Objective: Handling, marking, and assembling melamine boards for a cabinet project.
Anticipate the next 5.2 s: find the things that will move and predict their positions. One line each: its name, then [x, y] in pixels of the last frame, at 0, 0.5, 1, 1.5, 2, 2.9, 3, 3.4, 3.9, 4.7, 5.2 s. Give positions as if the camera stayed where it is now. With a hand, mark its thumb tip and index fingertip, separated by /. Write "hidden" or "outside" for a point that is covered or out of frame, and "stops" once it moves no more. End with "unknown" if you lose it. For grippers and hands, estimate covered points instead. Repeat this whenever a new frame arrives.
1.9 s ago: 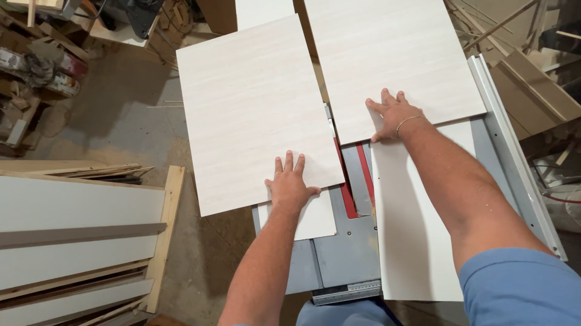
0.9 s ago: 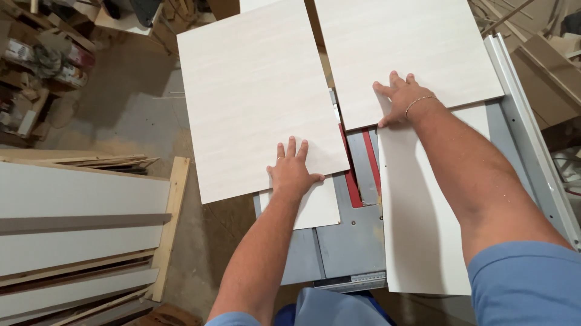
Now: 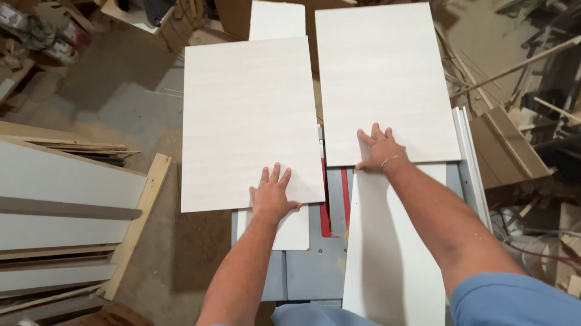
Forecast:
pale wood-grain melamine panel: [251, 122] [252, 121] [251, 131] [249, 166] [251, 195] [250, 206] [249, 206] [250, 207] [249, 207] [252, 214] [243, 208]
long narrow white board: [277, 23] [277, 23] [283, 29] [281, 52] [283, 75] [282, 84] stops
left hand: [300, 208]/[289, 173] [304, 195]/[291, 172] [300, 210]/[287, 184] [299, 253]/[285, 224] [299, 287]/[285, 256] [306, 302]/[287, 267] [305, 301]/[286, 265] [215, 243]/[173, 236] [187, 230]/[180, 241] [188, 240]/[183, 254] [306, 171]/[289, 152]

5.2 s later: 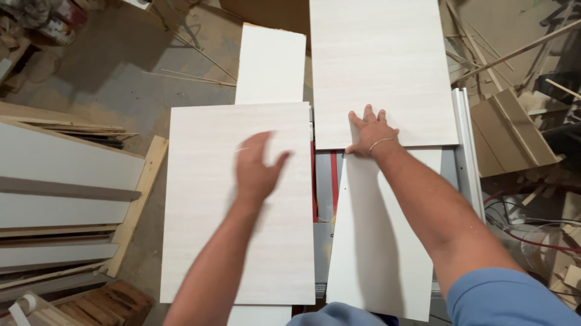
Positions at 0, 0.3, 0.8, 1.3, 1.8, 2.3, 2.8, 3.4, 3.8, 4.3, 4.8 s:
pale wood-grain melamine panel: [381, 65] [379, 66] [382, 67] [384, 60] [378, 61] [379, 61] [376, 62] [389, 38] [394, 31] [396, 46] [311, 126]
left hand: [289, 156]/[271, 136] [383, 144]/[363, 126] [386, 141]/[361, 125] [380, 141]/[368, 131] [392, 160]/[373, 144] [388, 160]/[370, 143] [386, 158]/[369, 143] [326, 104]/[309, 94] [318, 88]/[309, 88] [305, 95]/[310, 102] [227, 161]/[243, 175]
right hand: [346, 151]/[350, 114] [344, 145]/[347, 115] [357, 136]/[353, 118] [373, 145]/[365, 129] [422, 71]/[446, 57] [439, 40]/[442, 61] [440, 41]/[445, 61] [462, 22]/[456, 49] [475, 16]/[475, 43] [490, 24]/[480, 46] [403, 181]/[419, 127]

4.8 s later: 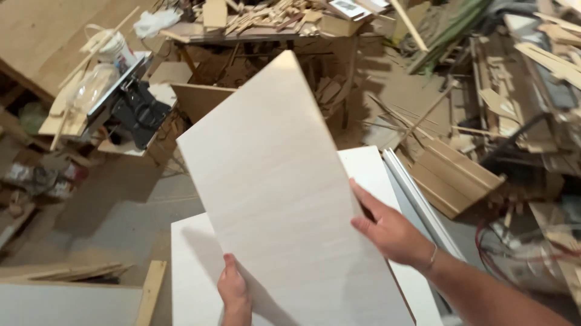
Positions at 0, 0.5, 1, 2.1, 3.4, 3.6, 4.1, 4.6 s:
pale wood-grain melamine panel: [286, 204] [210, 280] [221, 312] [434, 325] outside outside outside outside
left hand: [226, 254]/[242, 264] [187, 323]/[215, 314] outside unknown
right hand: [354, 220]/[352, 182] outside outside [468, 305]/[433, 303] outside outside outside outside

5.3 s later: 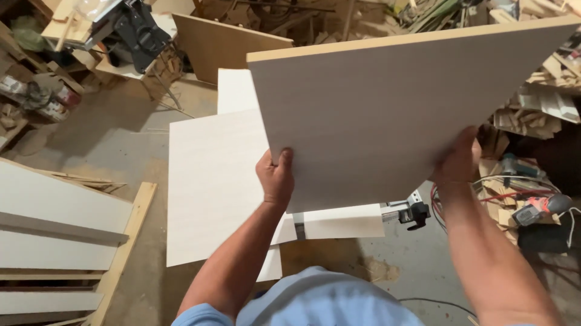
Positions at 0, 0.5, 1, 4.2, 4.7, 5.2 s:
pale wood-grain melamine panel: [377, 122] [381, 127] [381, 135] hidden hidden [176, 211]
left hand: [286, 151]/[281, 168] [297, 160]/[295, 173] [299, 161]/[295, 177] outside outside outside
right hand: [473, 129]/[455, 120] [468, 113]/[452, 123] [469, 135]/[453, 129] unknown

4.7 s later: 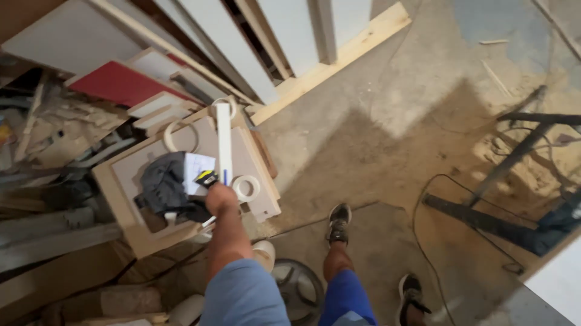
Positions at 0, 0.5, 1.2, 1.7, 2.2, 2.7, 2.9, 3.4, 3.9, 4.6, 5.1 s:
blue pen: [225, 177] [328, 224] outside hidden hidden hidden hidden hidden hidden hidden hidden
left hand: [225, 189]/[224, 189] [288, 169]/[283, 167] outside unknown

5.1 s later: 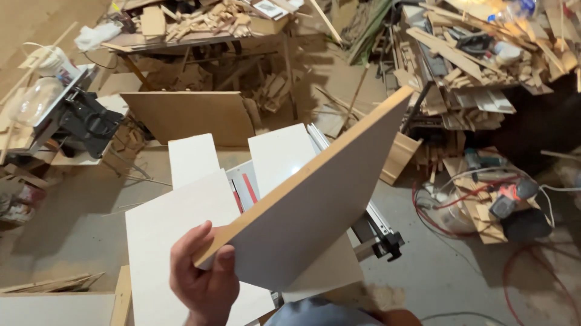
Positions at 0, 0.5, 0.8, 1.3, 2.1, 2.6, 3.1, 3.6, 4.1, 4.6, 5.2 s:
pale wood-grain melamine panel: [309, 213] [305, 203] [309, 212] [318, 195] [319, 187] [234, 194] [195, 226] [178, 249] [166, 252] [207, 216] [197, 236]
blue pen: [402, 181] [395, 196] [393, 202] [390, 148] hidden hidden [287, 199] hidden hidden hidden hidden
left hand: [226, 250]/[204, 231] [214, 247]/[198, 232] [206, 269]/[201, 230] [252, 259]/[250, 267] [269, 260]/[266, 271] [166, 268]/[163, 283] [96, 297]/[104, 311] [58, 317]/[36, 312] outside [163, 322]/[160, 308] outside/[115, 315]

